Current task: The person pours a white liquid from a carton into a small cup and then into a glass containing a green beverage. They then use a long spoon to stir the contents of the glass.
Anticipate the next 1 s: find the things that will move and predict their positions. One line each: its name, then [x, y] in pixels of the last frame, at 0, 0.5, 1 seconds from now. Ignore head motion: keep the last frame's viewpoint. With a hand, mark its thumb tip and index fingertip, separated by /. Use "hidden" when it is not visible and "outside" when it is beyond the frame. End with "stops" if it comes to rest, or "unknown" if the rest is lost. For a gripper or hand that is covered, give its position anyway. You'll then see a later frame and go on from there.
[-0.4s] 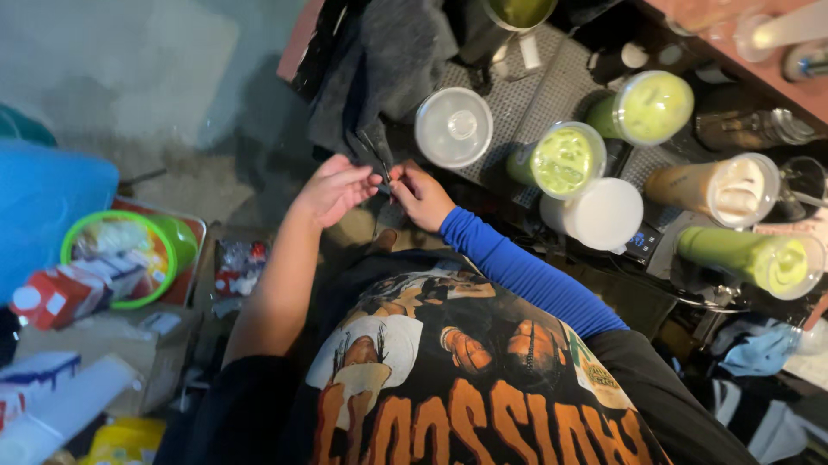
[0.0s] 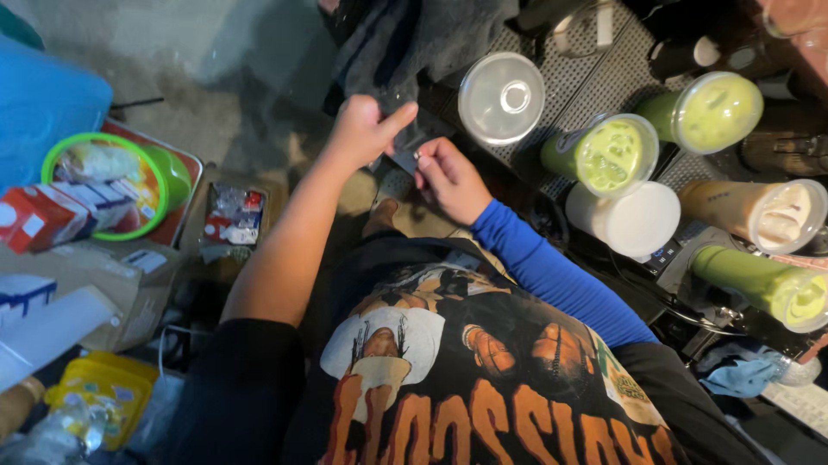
thin metal two-pronged stirrer: [406, 146] [429, 217] [801, 229]
dark gray towel: [404, 54] [373, 45] [350, 6]
left hand: [412, 112]/[396, 135] [352, 104]/[334, 134] [415, 230]/[404, 200]
right hand: [421, 161]/[420, 164] [462, 241]/[459, 244] [805, 246]/[814, 245]

